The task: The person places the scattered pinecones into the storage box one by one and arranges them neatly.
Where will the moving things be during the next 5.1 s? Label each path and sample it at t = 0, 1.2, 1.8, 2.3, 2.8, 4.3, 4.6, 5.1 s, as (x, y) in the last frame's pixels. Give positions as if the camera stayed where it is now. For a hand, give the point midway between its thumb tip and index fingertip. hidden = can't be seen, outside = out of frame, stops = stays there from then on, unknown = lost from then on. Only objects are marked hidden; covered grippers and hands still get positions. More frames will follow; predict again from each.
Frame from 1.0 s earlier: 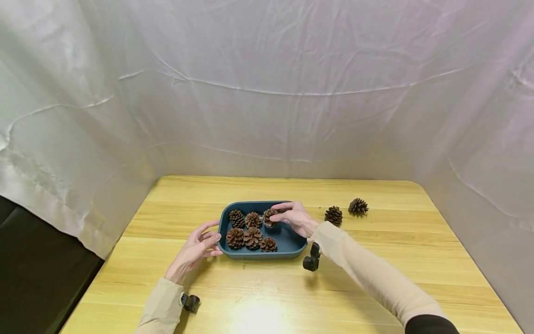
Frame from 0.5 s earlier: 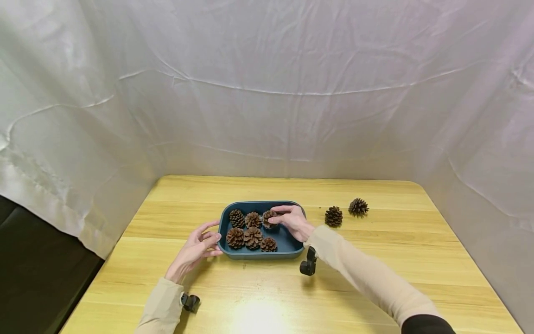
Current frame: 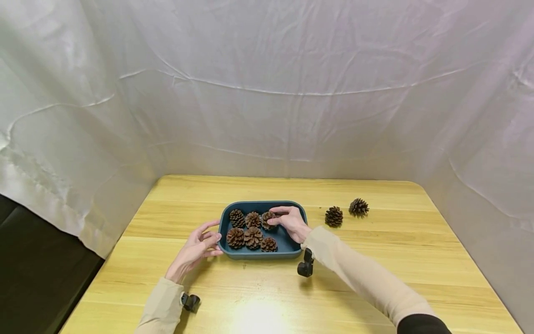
right hand: (270, 216) (271, 214) (271, 213) (272, 213) (273, 213) (280, 201) (287, 198) (301, 197)

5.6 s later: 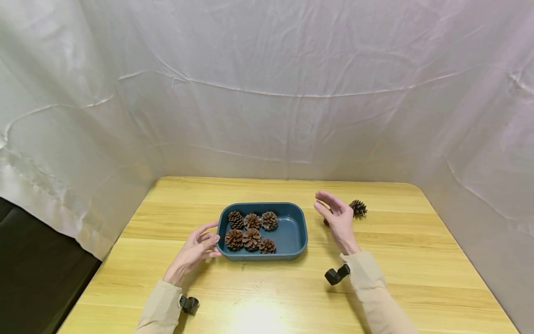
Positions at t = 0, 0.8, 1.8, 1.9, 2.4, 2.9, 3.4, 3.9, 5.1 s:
right hand: (319, 199) (343, 212) (337, 213) (337, 214) (335, 214) (334, 214) (333, 217) (332, 217) (328, 212)

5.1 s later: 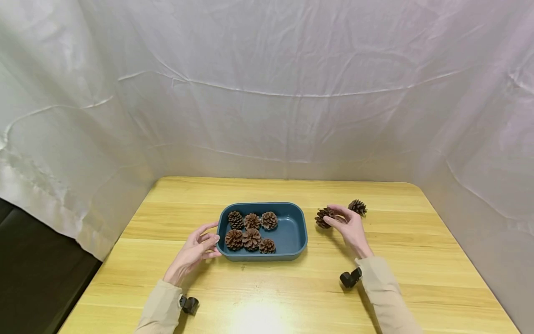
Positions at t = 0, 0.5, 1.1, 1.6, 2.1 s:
dark brown pinecone: (325, 218) (322, 216) (315, 215) (305, 219) (296, 226)
right hand: (328, 211) (326, 209) (317, 209) (306, 214) (296, 222)

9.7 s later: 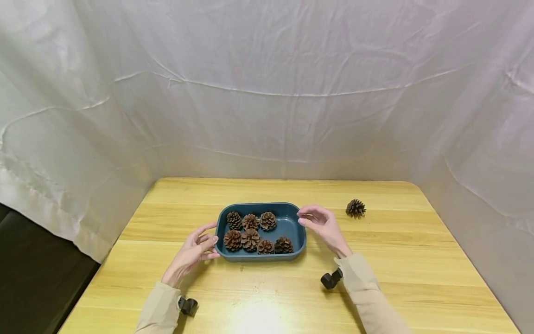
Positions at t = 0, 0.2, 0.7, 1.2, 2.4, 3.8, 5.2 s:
right hand: (301, 218) (308, 217) (333, 211) (353, 210) (368, 215) (365, 206) (360, 204)

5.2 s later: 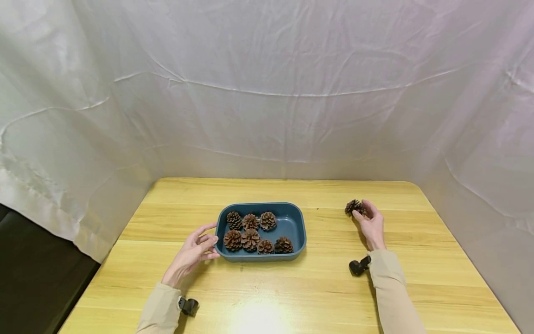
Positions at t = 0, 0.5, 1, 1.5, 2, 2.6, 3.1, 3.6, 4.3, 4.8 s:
dark brown pinecone: (355, 209) (355, 209) (357, 209) (359, 209) (360, 207) (356, 205) (348, 204) (339, 203) (323, 203) (312, 206)
right hand: (360, 204) (360, 205) (362, 204) (363, 202) (364, 200) (361, 199) (353, 197) (345, 197) (326, 197) (314, 201)

